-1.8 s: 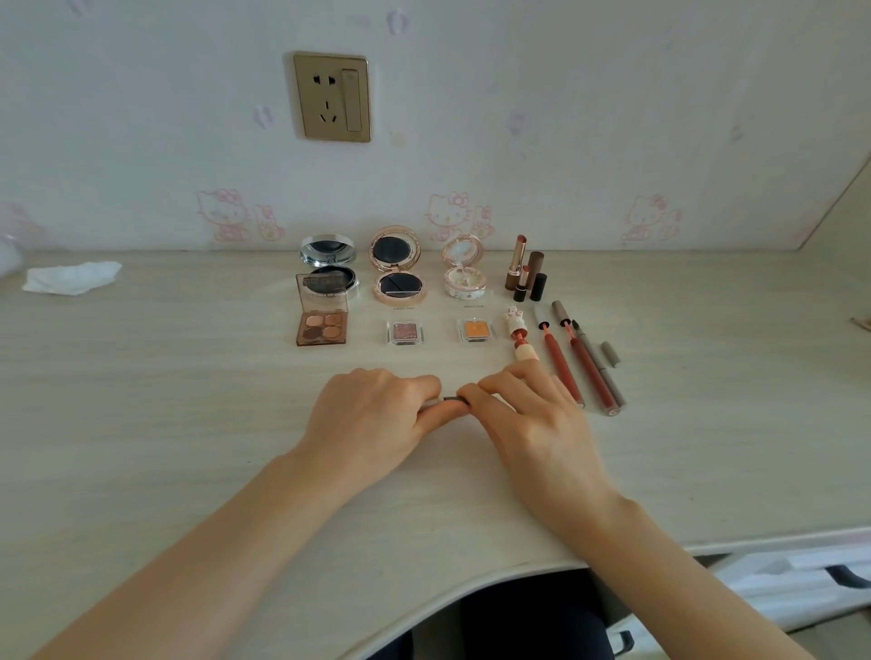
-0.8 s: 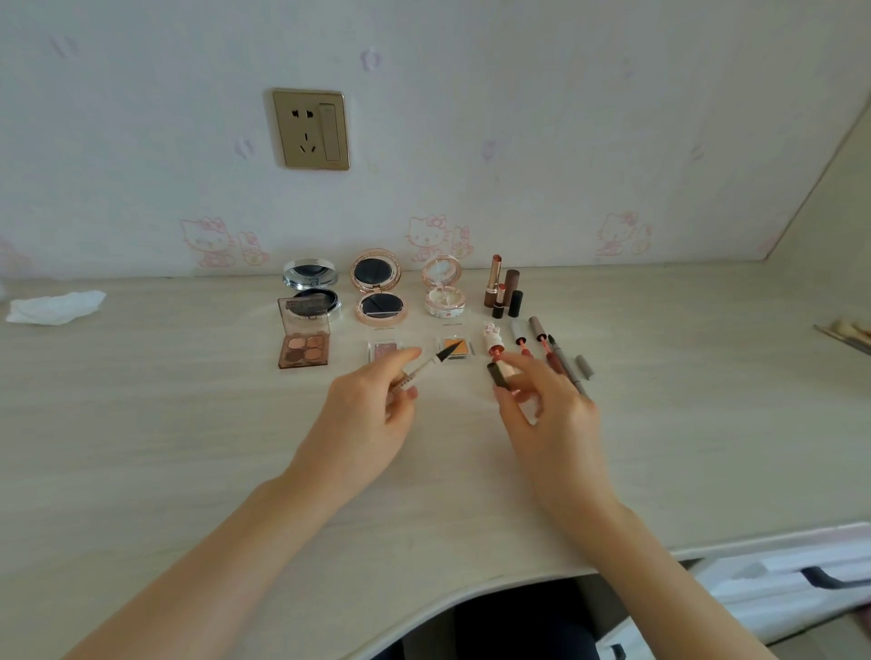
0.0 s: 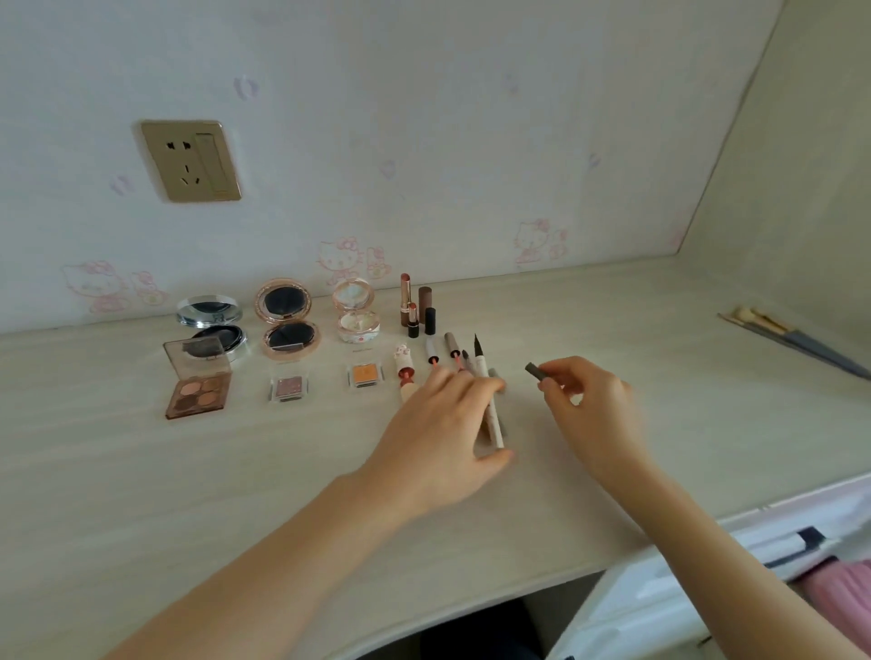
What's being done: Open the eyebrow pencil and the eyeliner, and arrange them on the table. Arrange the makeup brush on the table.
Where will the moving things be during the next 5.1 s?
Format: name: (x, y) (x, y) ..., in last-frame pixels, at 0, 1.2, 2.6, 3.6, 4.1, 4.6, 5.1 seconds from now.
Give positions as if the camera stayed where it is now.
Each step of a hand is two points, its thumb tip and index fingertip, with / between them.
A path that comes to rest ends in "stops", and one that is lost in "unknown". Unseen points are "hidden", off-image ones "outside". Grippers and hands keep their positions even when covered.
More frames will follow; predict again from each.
white eyeliner pen with black tip: (487, 395) hidden (493, 372) stops
dark gray eyeliner cap: (538, 373) (539, 390) (503, 379) stops
small bunch of blue-gray makeup brushes: (792, 343) (792, 343) (792, 343) (798, 346) (770, 358) (784, 356) (798, 360)
bunch of blue-gray and gold makeup brushes: (803, 339) (803, 339) (803, 339) (803, 339) (811, 348) (816, 344) (823, 342)
left hand: (519, 446)/(507, 376) (558, 417)/(537, 389) (644, 365)/(643, 359) (764, 337)/(782, 322) (768, 339)/(771, 335) (773, 334)/(789, 329) (773, 339)/(781, 340)
right hand: (548, 381)/(538, 372) (562, 393)/(541, 384) (704, 363)/(694, 347) (812, 330)/(809, 341) (808, 337)/(811, 345) (815, 338)/(822, 339) (824, 335)/(825, 343)

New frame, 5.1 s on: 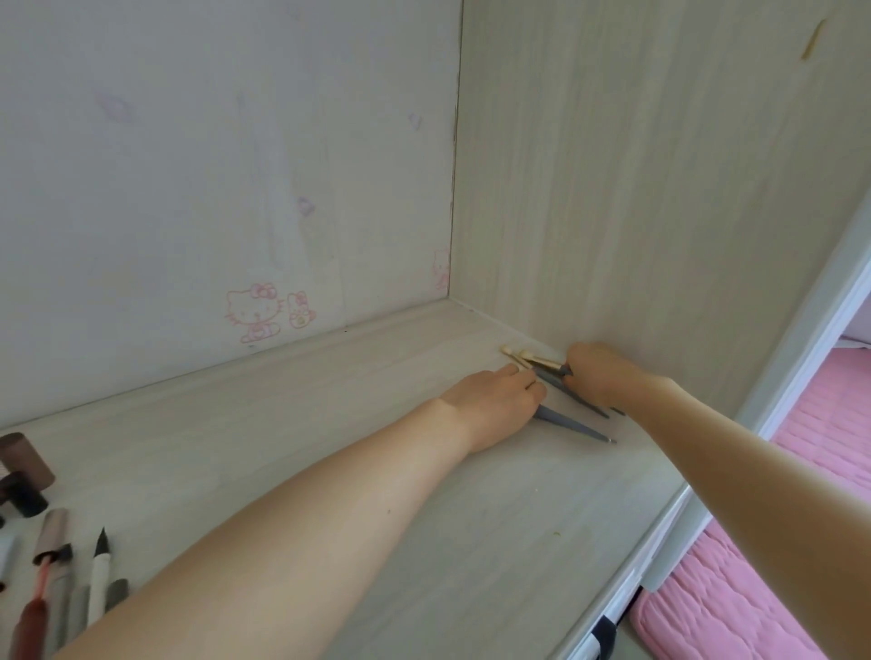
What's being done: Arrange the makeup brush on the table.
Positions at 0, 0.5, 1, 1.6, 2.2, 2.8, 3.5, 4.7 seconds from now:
small bunch of blue-gray makeup brushes: (544, 412) (514, 417) (458, 394) (250, 433) hidden hidden hidden hidden
bunch of blue-gray and gold makeup brushes: (569, 377) (560, 366) (551, 378) (448, 431) outside hidden hidden hidden
left hand: (517, 393)/(528, 390) (489, 399)/(501, 399) (431, 407)/(442, 410) (294, 430)/(278, 461) outside unknown
right hand: (567, 370)/(571, 377) (555, 364)/(555, 353) (552, 383)/(555, 386) (432, 414)/(435, 426) outside outside outside outside

